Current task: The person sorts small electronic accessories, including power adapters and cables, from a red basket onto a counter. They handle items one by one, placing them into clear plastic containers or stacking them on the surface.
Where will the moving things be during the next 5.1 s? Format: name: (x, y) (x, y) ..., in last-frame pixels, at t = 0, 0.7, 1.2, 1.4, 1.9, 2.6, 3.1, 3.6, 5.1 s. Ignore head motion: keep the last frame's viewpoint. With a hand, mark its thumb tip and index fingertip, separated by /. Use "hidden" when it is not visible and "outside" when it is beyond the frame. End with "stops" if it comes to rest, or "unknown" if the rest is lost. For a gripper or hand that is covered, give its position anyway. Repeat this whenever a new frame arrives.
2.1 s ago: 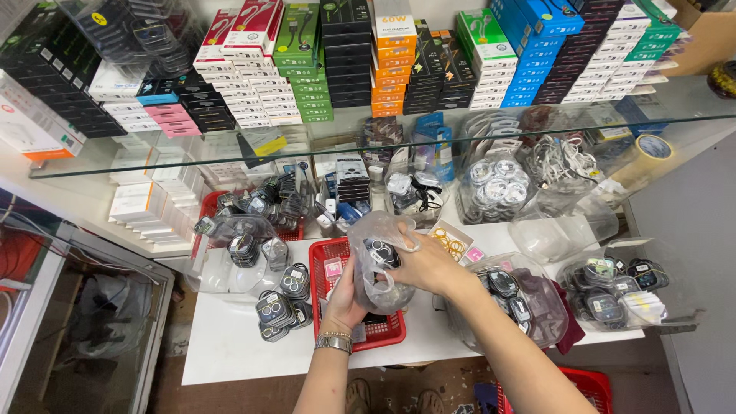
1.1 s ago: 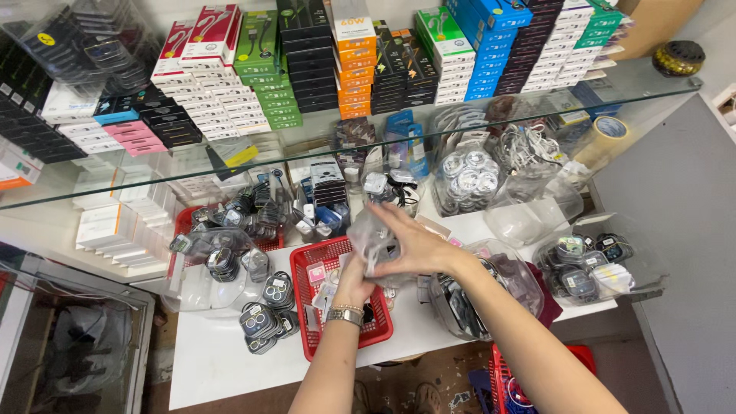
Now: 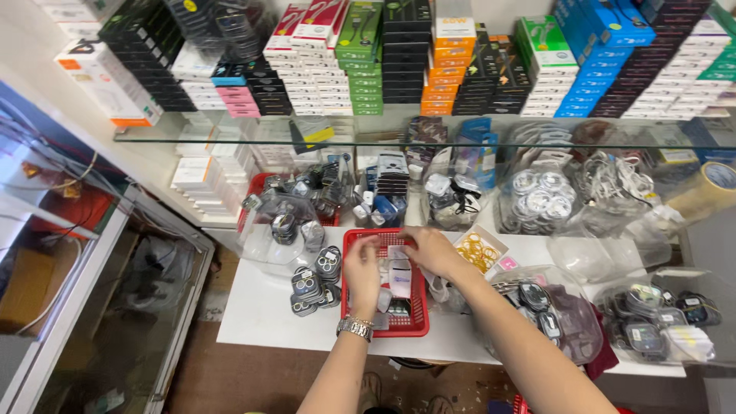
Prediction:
stack of camera lens protector cases: (305, 283) (309, 288) (339, 261) (382, 250) (560, 230) (591, 251) (589, 246) stops
stack of camera lens protector cases: hidden hidden hidden hidden hidden hidden hidden (319, 286) (495, 211)
left hand: (371, 243)/(377, 240) (304, 283)/(314, 287) (333, 263)/(337, 250) (372, 252)/(377, 233) (539, 228)/(532, 217) (603, 236)/(594, 220) (545, 195)/(551, 192) (389, 221)/(391, 219) (490, 203)/(485, 204)
right hand: (407, 250)/(404, 238) (318, 279)/(320, 290) (355, 242)/(351, 248) (400, 233)/(392, 234) (560, 227)/(554, 219) (576, 250)/(570, 242) (581, 184)/(576, 192) (400, 220)/(397, 225) (499, 208)/(492, 203)

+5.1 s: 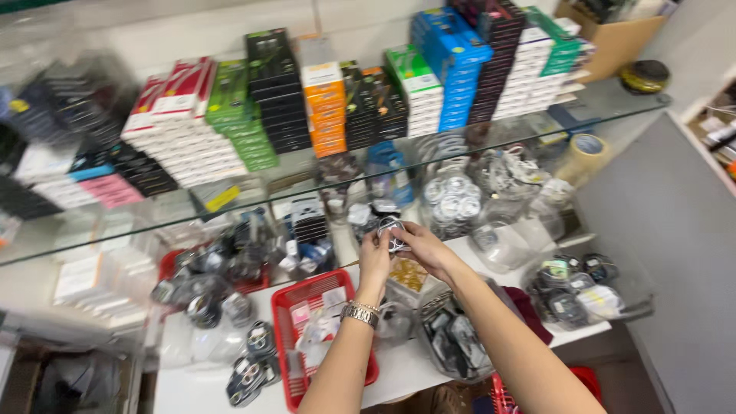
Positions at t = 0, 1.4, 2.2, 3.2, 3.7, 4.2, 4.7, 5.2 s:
stack of camera lens protector cases: (392, 237) (488, 226) (488, 226) (488, 226) (488, 226) (488, 226) (488, 226) hidden
stack of camera lens protector cases: hidden (252, 363) (245, 367) (273, 335) (442, 229) (502, 223) (511, 221) (488, 226)
left hand: (387, 229)/(386, 230) (359, 235)/(364, 228) (229, 363)/(215, 373) (263, 331)/(263, 327) (430, 222)/(423, 218) (500, 212)/(499, 204) (488, 199)/(495, 193) (375, 233)/(382, 228)
right hand: (396, 232)/(392, 227) (372, 233)/(369, 230) (265, 352)/(280, 348) (273, 323)/(284, 323) (449, 222)/(445, 219) (508, 218)/(514, 223) (511, 191)/(514, 196) (388, 227)/(386, 228)

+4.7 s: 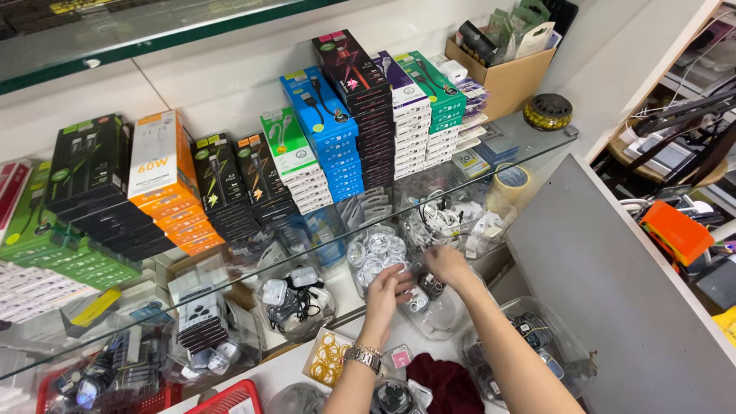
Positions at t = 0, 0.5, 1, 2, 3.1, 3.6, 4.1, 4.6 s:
stack of camera lens protector cases: (431, 284) (409, 298) stops
tall stack of camera lens protector cases: outside outside outside outside (301, 342) (404, 295) (432, 280) (423, 277)
left hand: (393, 278)/(402, 267) (256, 354)/(266, 343) outside outside (279, 375)/(284, 342) (403, 298)/(404, 291) (404, 268)/(403, 264) (393, 277)/(400, 273)
right hand: (425, 254)/(430, 256) (265, 351)/(269, 345) outside outside (291, 371)/(304, 335) (396, 325)/(414, 279) (438, 291)/(445, 255) (433, 285)/(431, 256)

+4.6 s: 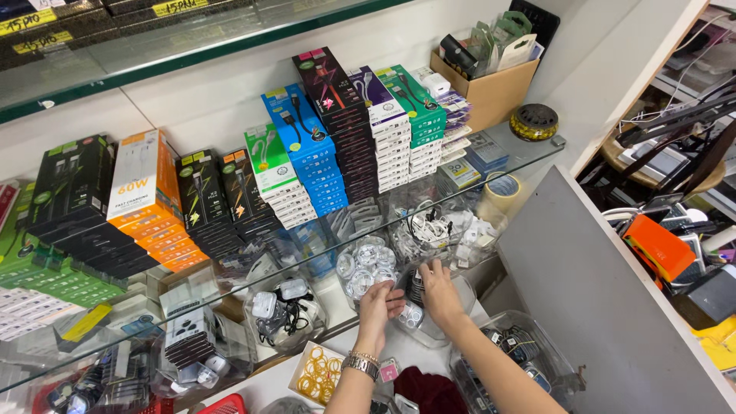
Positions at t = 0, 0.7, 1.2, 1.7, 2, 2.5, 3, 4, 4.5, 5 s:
stack of camera lens protector cases: outside outside outside outside outside outside (271, 376) (438, 320) stops
left hand: (385, 286)/(393, 282) (267, 343)/(276, 332) outside outside outside outside (229, 373)/(267, 369) (403, 303)/(406, 295) (402, 298)/(405, 294) (401, 296)/(407, 297)
right hand: (426, 295)/(423, 266) (272, 355)/(274, 344) outside outside outside outside (234, 405)/(253, 380) (439, 319)/(436, 312) (419, 284)/(441, 272) (421, 290)/(438, 262)

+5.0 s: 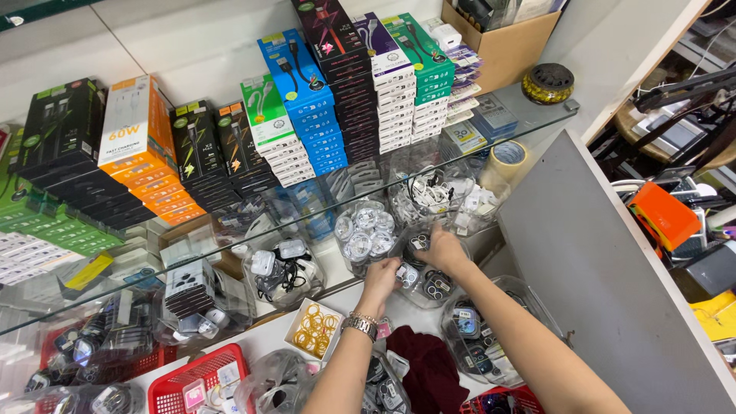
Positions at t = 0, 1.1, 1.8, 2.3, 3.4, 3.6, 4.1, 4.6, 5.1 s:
translucent plastic bag of accessories: (276, 383) (276, 383) (276, 383) (276, 383) (276, 383) (276, 383) (253, 406) (224, 394) outside
clear plastic tub for dark packaged accessories: (383, 386) (383, 386) (383, 386) (383, 386) (356, 407) (359, 402) (352, 393) stops
tall stack of camera lens protector cases: (419, 247) hidden (399, 265) stops
left hand: (396, 259)/(402, 260) (360, 259)/(368, 254) (289, 355)/(303, 347) (281, 406)/(287, 387) outside/(291, 395) (281, 412)/(285, 401) (215, 388)/(221, 390) outside outside
right hand: (416, 254)/(434, 228) (420, 266)/(417, 251) (326, 365)/(332, 359) (335, 408)/(340, 389) outside/(316, 391) (328, 411)/(320, 390) outside/(270, 406) outside/(213, 394) outside/(203, 413)

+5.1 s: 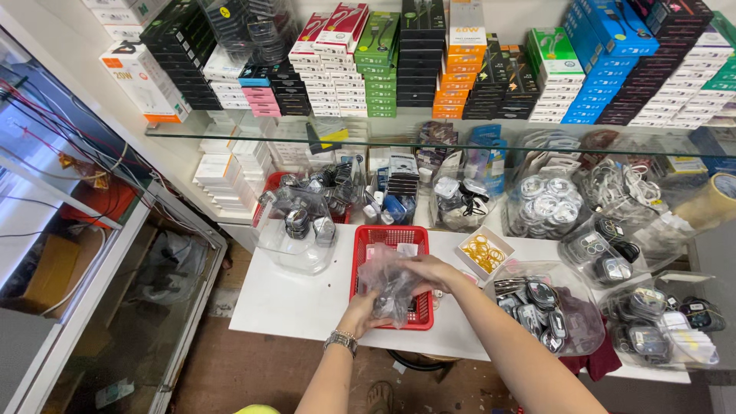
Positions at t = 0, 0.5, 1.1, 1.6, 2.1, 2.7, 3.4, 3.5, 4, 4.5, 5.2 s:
translucent plastic bag of accessories: (389, 282) (391, 266) (382, 237) (384, 262) (349, 211) (359, 209) (359, 209) (359, 209) (359, 209) hidden hidden
clear plastic tub for dark packaged accessories: (546, 310) (546, 310) (546, 310) (546, 310) (546, 310) (546, 310) (539, 317) (540, 303) (436, 213) (390, 226) (387, 219)
left hand: (378, 286)/(381, 292) (389, 271)/(362, 256) (369, 237)/(372, 242) (376, 247)/(373, 244) (350, 247)/(348, 234) (442, 242)/(447, 244) (497, 290)/(494, 278) (490, 282)/(486, 267) (393, 238)/(388, 220) (370, 261)/(378, 258) (378, 255)/(366, 247)
right hand: (398, 264)/(403, 266) (405, 240)/(411, 254) (387, 264)/(392, 233) (385, 264)/(379, 237) (348, 220)/(346, 205) (454, 210)/(451, 203) (579, 298)/(578, 285) (582, 276)/(579, 263) (474, 247)/(485, 217) (423, 252)/(432, 213) (429, 252)/(423, 203)

